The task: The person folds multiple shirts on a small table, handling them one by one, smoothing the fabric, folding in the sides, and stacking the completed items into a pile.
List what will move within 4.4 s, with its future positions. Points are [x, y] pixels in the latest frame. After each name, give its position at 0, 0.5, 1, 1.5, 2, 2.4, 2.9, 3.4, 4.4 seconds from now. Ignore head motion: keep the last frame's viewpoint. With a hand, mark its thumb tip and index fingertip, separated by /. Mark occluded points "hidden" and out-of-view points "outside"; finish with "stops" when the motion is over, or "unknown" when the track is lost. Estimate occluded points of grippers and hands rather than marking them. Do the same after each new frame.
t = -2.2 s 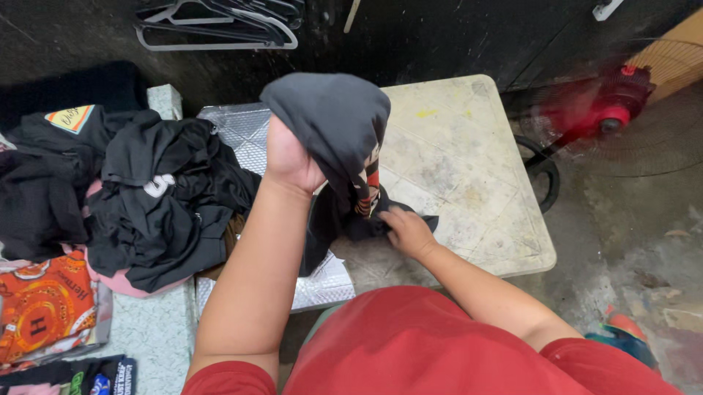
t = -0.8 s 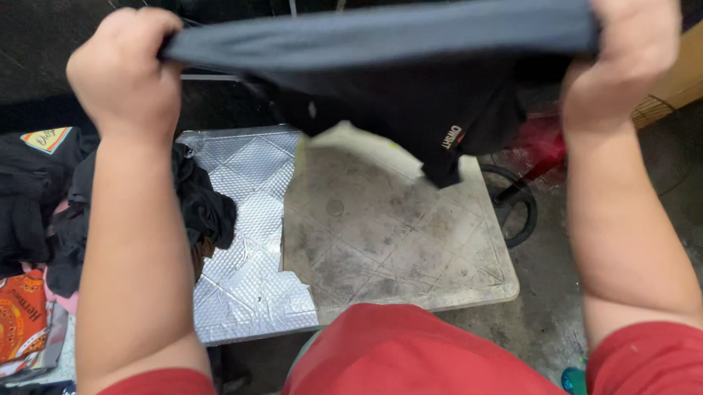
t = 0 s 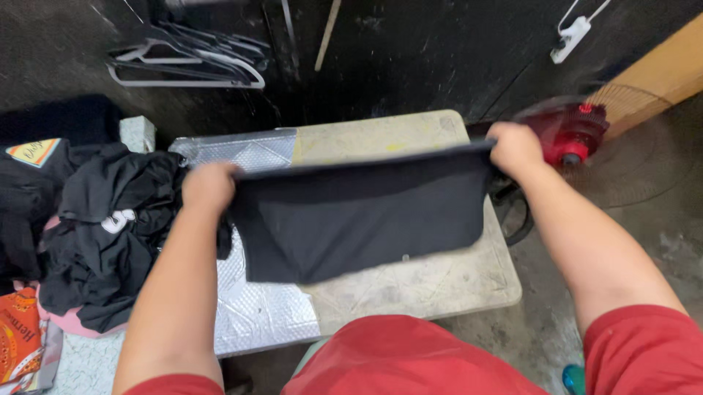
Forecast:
black T-shirt with flaming strawberry print: [357, 214] [390, 78] [349, 150] [337, 168] [339, 197] [342, 187] [343, 192] [338, 195] [339, 209]
left hand: [227, 180]/[238, 173] [156, 115]/[173, 101] [206, 176]/[214, 165] [211, 244]/[224, 233] [245, 316]/[248, 309] [221, 240]/[218, 234] [220, 266]/[191, 251] [217, 298]/[196, 269] [301, 265]/[286, 245]
right hand: [498, 148]/[490, 141] [598, 23]/outside [501, 125]/[495, 118] [467, 205]/[467, 209] [482, 262]/[466, 260] [468, 154]/[464, 155] [473, 195]/[478, 193] [483, 199]/[481, 189] [407, 234]/[406, 209]

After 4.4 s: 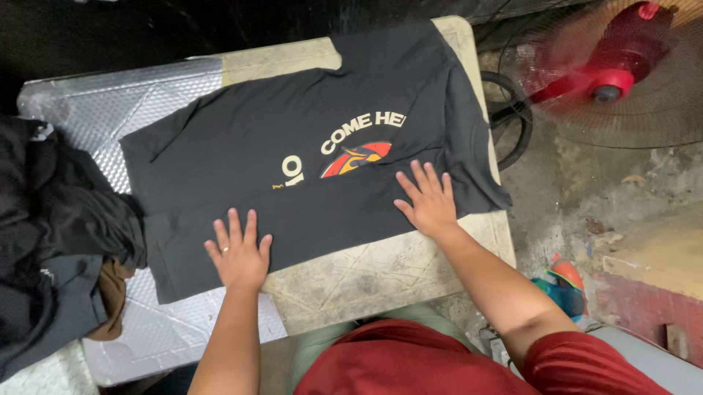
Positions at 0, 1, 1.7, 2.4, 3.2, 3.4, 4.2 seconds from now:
black T-shirt with flaming strawberry print: [319, 170] [313, 182] [338, 179] [335, 173] [342, 165] [351, 175] [337, 193]
left hand: [271, 236]/[251, 212] [396, 124]/[388, 122] [453, 211]/[456, 209] [423, 204]/[419, 174] [213, 162]/[189, 136] [206, 133]/[208, 114] [169, 241]/[179, 230]
right hand: [398, 204]/[400, 174] [449, 187]/[469, 160] [520, 134]/[493, 127] [486, 181]/[480, 164] [455, 55]/[468, 48] [446, 50]/[474, 35] [493, 138]/[486, 115]

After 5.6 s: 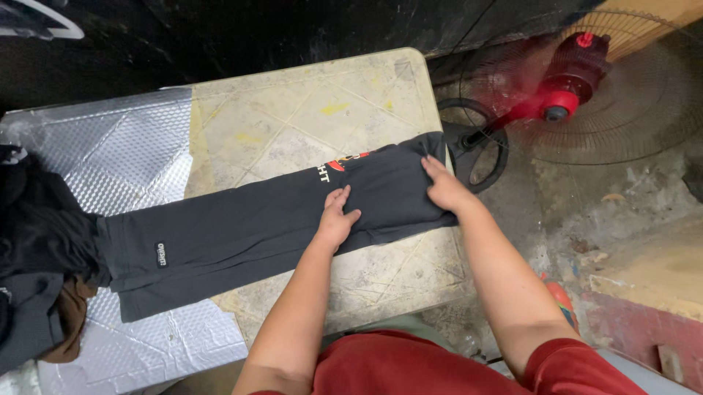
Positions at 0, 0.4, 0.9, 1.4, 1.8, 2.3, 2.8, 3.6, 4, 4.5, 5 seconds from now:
black T-shirt with flaming strawberry print: [286, 225] [303, 214] [306, 216] [363, 197] [366, 194] [370, 191] [307, 206] [318, 201] [225, 194] [209, 246] [217, 239]
left hand: [360, 213]/[350, 186] [229, 210]/[206, 196] [179, 254]/[151, 256] [324, 231]/[305, 202] [282, 220]/[252, 213] [296, 213]/[291, 202] [284, 240]/[274, 218] [285, 205]/[283, 202] [206, 202]/[203, 163] [250, 314]/[242, 267] [204, 271]/[153, 253]
right hand: [432, 189]/[420, 158] [384, 196]/[394, 168] [390, 198]/[402, 171] [339, 194]/[318, 200] [355, 212]/[348, 189] [364, 208]/[368, 189] [278, 226]/[286, 214] [335, 223]/[351, 192] [341, 229]/[356, 204] [280, 268]/[287, 237] [244, 244]/[249, 214]

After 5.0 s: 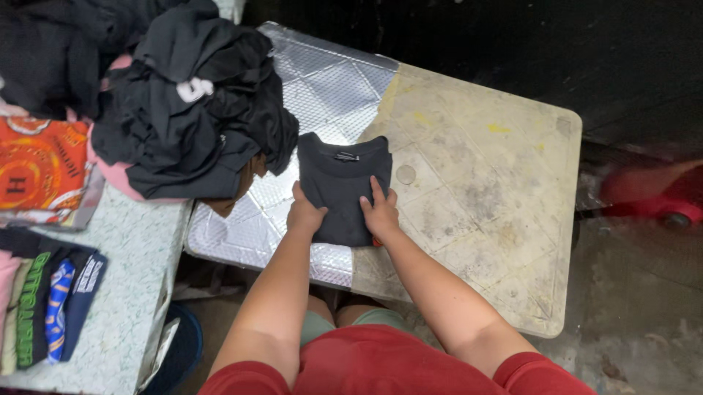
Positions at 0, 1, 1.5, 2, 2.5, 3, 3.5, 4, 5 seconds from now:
black T-shirt with flaming strawberry print: [344, 189] outside outside outside outside outside outside outside hidden
black T-shirt with cartoon character print: [187, 110] [187, 110] [187, 110] [169, 129] [300, 94] [342, 200] [363, 226] [331, 169] [350, 185]
left hand: [326, 210]/[292, 181] outside outside [35, 213]/[23, 189] [203, 187]/[135, 126] [213, 133]/[232, 134] [304, 200]/[298, 188] [298, 216]/[301, 188] [237, 235]/[243, 220]
right hand: [363, 200]/[375, 178] outside outside [166, 154]/[160, 144] [246, 130]/[218, 98] [446, 243]/[419, 202] [329, 205]/[333, 190] [357, 144]/[291, 113] [396, 259]/[402, 228]

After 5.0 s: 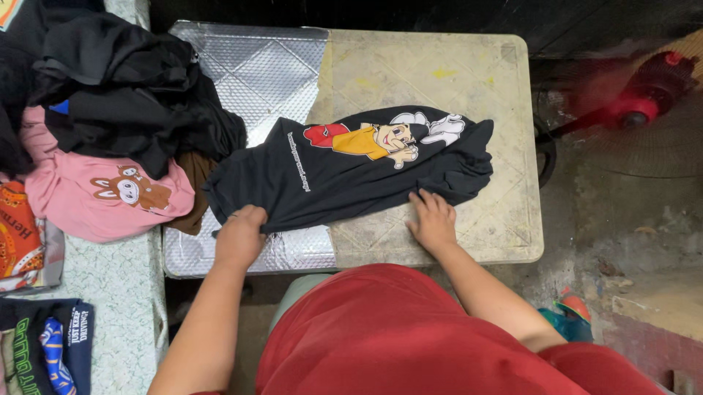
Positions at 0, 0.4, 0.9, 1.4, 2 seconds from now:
black T-shirt with cartoon character print: [351, 165] [352, 168] [355, 170] [344, 186] [379, 183]
left hand: [260, 235]/[262, 220] [248, 221]/[255, 209] [220, 173]/[223, 170] [402, 194]/[406, 174] [287, 189]/[293, 187]
right hand: [411, 225]/[410, 195] [438, 194]/[431, 179] [516, 146]/[511, 142] [462, 170]/[455, 172] [505, 198]/[504, 187]

